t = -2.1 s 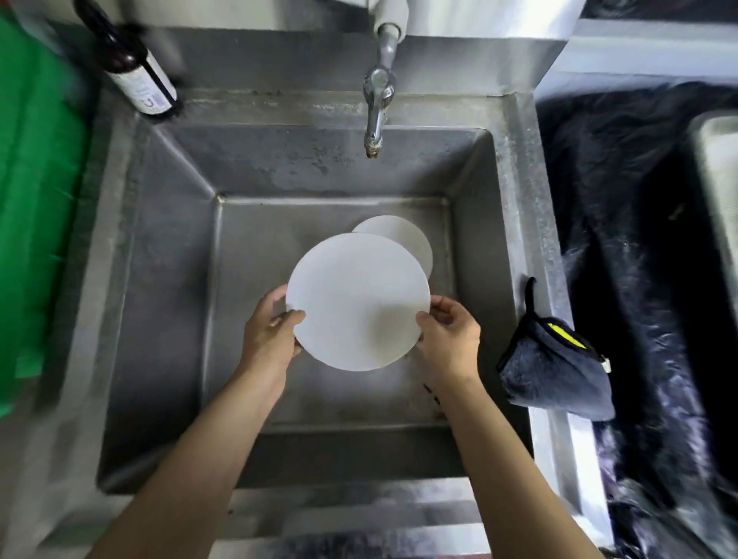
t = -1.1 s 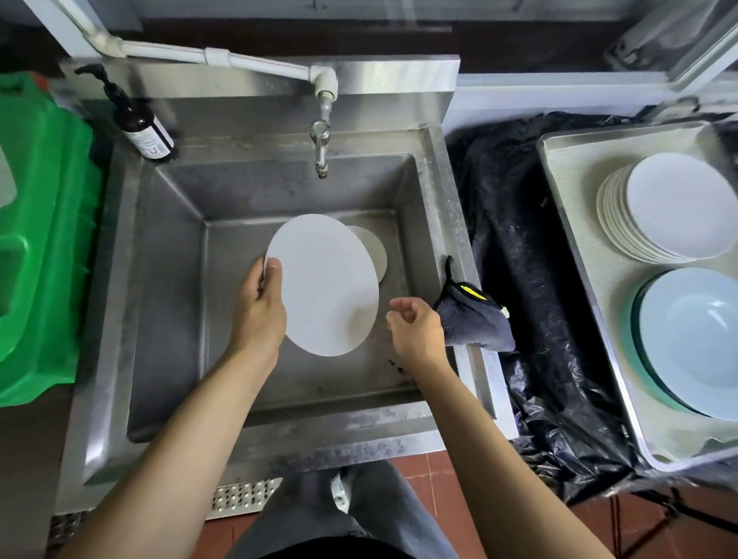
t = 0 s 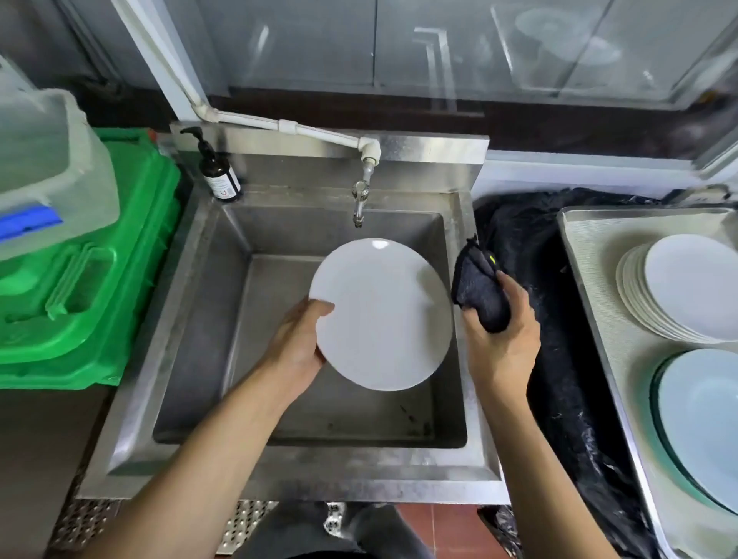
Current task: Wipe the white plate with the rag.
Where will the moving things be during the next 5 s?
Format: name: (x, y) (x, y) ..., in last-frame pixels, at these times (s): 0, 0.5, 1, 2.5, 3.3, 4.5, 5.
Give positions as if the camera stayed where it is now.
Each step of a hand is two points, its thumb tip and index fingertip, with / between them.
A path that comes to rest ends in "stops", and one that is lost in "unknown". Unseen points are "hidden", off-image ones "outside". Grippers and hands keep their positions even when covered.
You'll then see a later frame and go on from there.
white plate: (382, 313) (348, 303) (323, 300) (310, 279) (311, 290) (386, 264) (391, 266)
dark gray rag with yellow patch: (481, 289) (366, 257) (310, 241) (321, 245) (381, 254) (370, 264) (448, 261)
left hand: (333, 305)/(339, 296) (303, 278)/(322, 270) (270, 271)/(275, 282) (249, 220)/(272, 252) (245, 230)/(274, 256) (322, 198)/(354, 216) (332, 207)/(349, 243)
right hand: (470, 309)/(499, 275) (342, 280)/(357, 233) (302, 272)/(305, 224) (308, 275)/(317, 232) (363, 282)/(378, 245) (359, 299)/(368, 253) (436, 289)/(448, 253)

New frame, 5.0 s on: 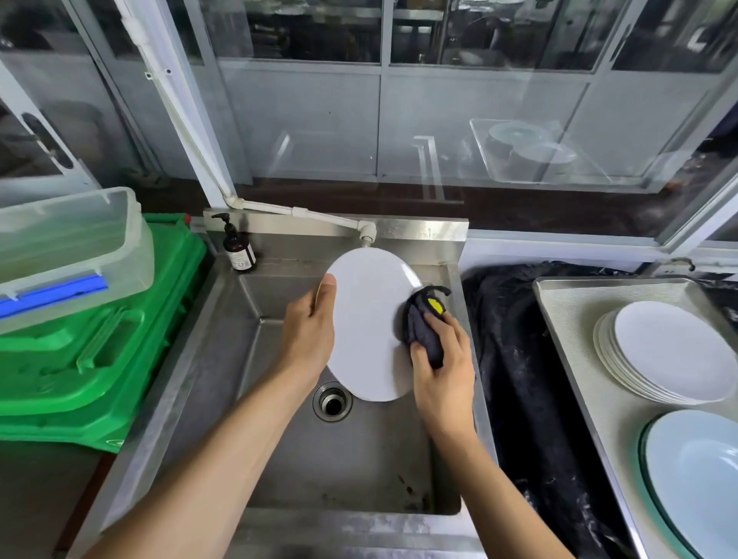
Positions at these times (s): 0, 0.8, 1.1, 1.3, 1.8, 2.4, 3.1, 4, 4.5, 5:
white plate: (376, 324) (380, 342) (362, 328) (350, 321) (350, 311) (367, 312) (359, 318) (349, 347) (357, 336) (360, 330)
dark gray rag with yellow patch: (427, 322) (372, 292) (402, 290) (402, 321) (354, 342) (409, 379) (421, 382) (401, 280) (355, 306) (344, 297)
left hand: (329, 276)/(342, 305) (327, 285)/(352, 299) (314, 280)/(330, 306) (299, 275)/(322, 292) (291, 273)/(308, 300) (306, 295)/(313, 309) (302, 283)/(319, 282) (338, 290)/(345, 291) (335, 279)/(347, 289) (323, 285)/(338, 288)
right hand: (417, 345)/(426, 315) (364, 315)/(367, 277) (400, 315)/(404, 284) (395, 347)/(398, 314) (360, 366)/(359, 334) (402, 323)/(404, 306) (437, 342)/(437, 342) (398, 296)/(407, 270) (360, 341)/(354, 311) (352, 321)/(342, 293)

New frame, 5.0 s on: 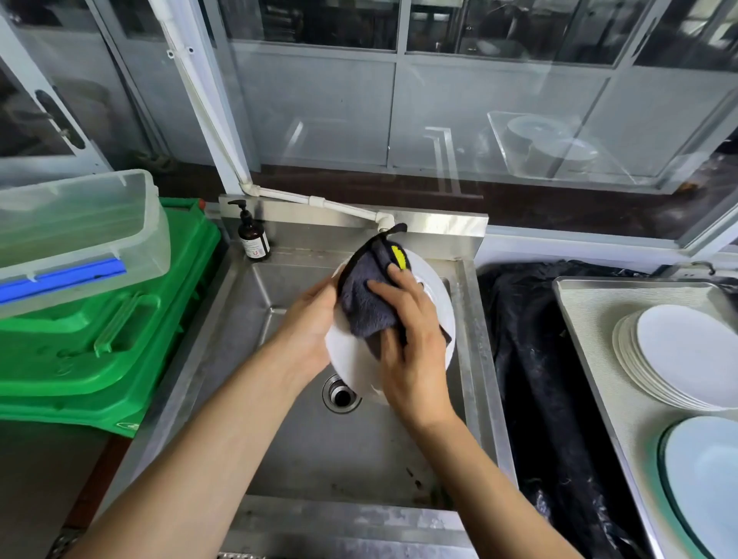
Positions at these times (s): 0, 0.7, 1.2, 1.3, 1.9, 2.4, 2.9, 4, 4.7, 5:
white plate: (390, 325) (360, 312) (367, 311) (375, 313) (369, 291) (365, 271) (377, 314) (360, 293) (361, 344) (377, 368)
dark gray rag with yellow patch: (375, 290) (354, 349) (357, 337) (361, 317) (417, 301) (377, 338) (420, 256) (422, 324) (455, 408) (483, 418)
left hand: (352, 277)/(368, 281) (320, 274)/(330, 287) (324, 271)/(337, 284) (335, 279)/(347, 283) (320, 250)/(333, 257) (307, 240)/(330, 250) (338, 265)/(349, 270) (308, 256)/(321, 259) (323, 311)/(328, 314) (341, 329)/(347, 331)
right hand: (382, 315)/(374, 286) (368, 362)/(357, 341) (374, 356)/(362, 333) (375, 331)/(366, 306) (427, 333)/(422, 301) (391, 361)/(380, 336) (429, 286)/(419, 253) (430, 351)/(431, 320) (477, 427)/(462, 400) (480, 452)/(472, 416)

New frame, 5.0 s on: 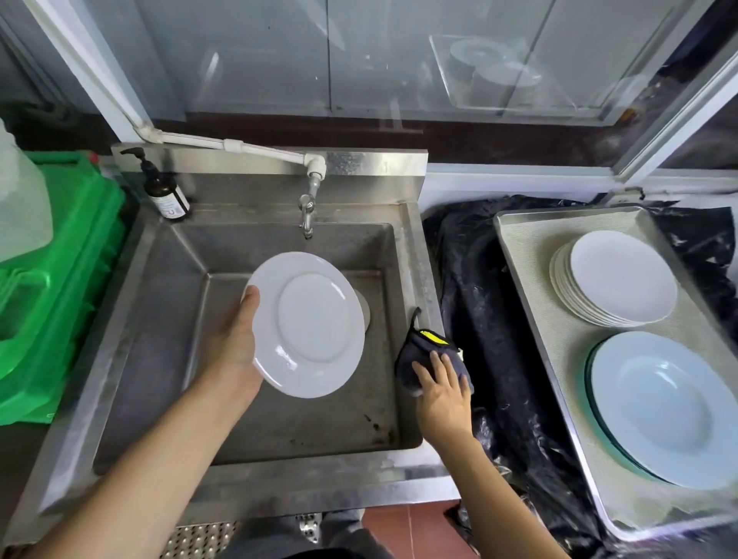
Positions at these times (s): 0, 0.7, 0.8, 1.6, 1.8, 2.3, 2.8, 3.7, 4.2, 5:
white plate: (304, 325) (342, 326) (305, 340) (308, 333) (330, 334) (448, 331) (579, 324) (604, 281) (611, 273) (611, 273)
dark gray rag with yellow patch: (429, 360) (461, 376) stops
left hand: (257, 287)/(267, 289) (329, 345)/(341, 331) (328, 363)/(342, 342) (223, 319)/(228, 294) (249, 312)/(255, 304) (410, 293)/(417, 305) (552, 291)/(569, 299) (600, 250)/(581, 265) (587, 268)/(597, 264) (379, 319)/(398, 315)
right hand: (424, 392)/(417, 360) (377, 293)/(365, 320) (368, 314)/(359, 333) (367, 348)/(357, 342) (392, 342)/(386, 333) (541, 341)/(534, 325) (679, 334)/(678, 317) (689, 282)/(691, 274) (652, 279)/(644, 267) (444, 314)/(436, 301)

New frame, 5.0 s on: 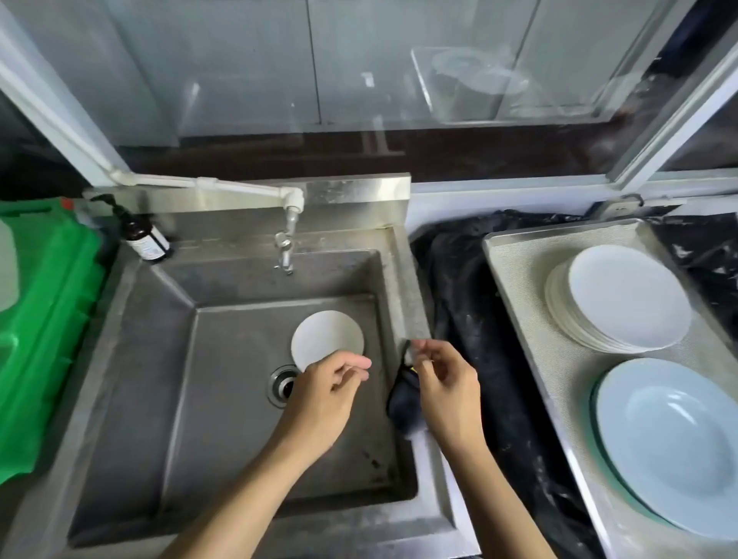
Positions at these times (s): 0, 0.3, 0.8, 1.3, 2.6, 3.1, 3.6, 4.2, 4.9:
white plate: (326, 339) (326, 339) (326, 339) (323, 345) (266, 359) (261, 369) (264, 379) (255, 369) (242, 366)
dark gray rag with yellow patch: (407, 399) (407, 399) (407, 399) (407, 399) (407, 399) (434, 404) (425, 390) (331, 314) (261, 302)
left hand: (353, 374)/(372, 370) (260, 412)/(273, 406) (253, 401)/(266, 391) (288, 359)/(289, 346) (229, 354)/(228, 339) (210, 351)/(229, 352) (198, 352)/(218, 353) (178, 340)/(202, 343) (152, 322)/(181, 344)
right hand: (424, 362)/(415, 348) (334, 411)/(326, 396) (325, 396)/(318, 388) (357, 357)/(362, 348) (314, 397)/(312, 388) (367, 400)/(380, 372) (403, 413)/(415, 377) (309, 342)/(323, 288) (233, 328)/(234, 275)

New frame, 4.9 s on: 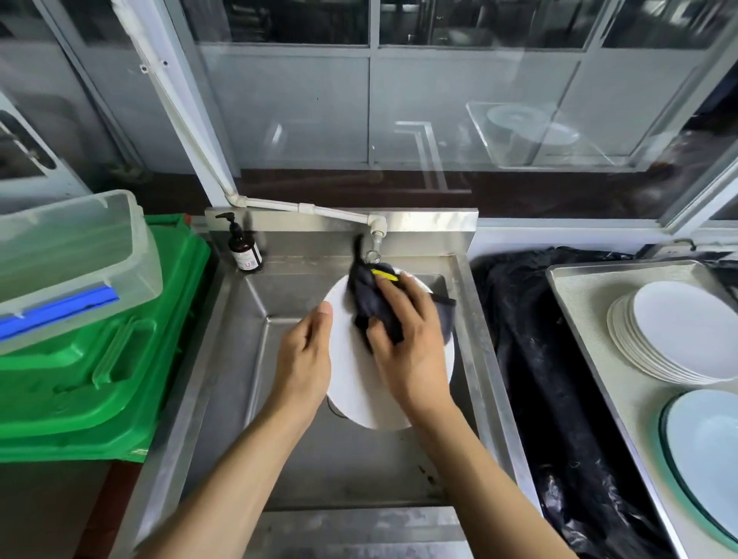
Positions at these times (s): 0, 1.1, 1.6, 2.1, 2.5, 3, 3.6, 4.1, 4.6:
white plate: (385, 349) (370, 320) (363, 318) (367, 330) (376, 341) (361, 349) (357, 343) (339, 314) (340, 306)
dark gray rag with yellow patch: (390, 302) (356, 332) (355, 351) (357, 373) (360, 311) (380, 304) (391, 295) (352, 373) (394, 337)
left hand: (326, 306)/(346, 325) (313, 291)/(333, 308) (305, 289)/(323, 310) (314, 299)/(336, 311) (315, 299)/(340, 308) (303, 304)/(316, 337) (296, 297)/(310, 329) (267, 292)/(282, 300) (296, 286)/(308, 296)
right hand: (380, 317)/(384, 276) (335, 346)/(335, 311) (347, 363)/(339, 324) (343, 385)/(329, 346) (350, 327)/(343, 292) (368, 321)/(363, 290) (379, 308)/(377, 280) (331, 400)/(334, 348) (364, 349)/(370, 314)

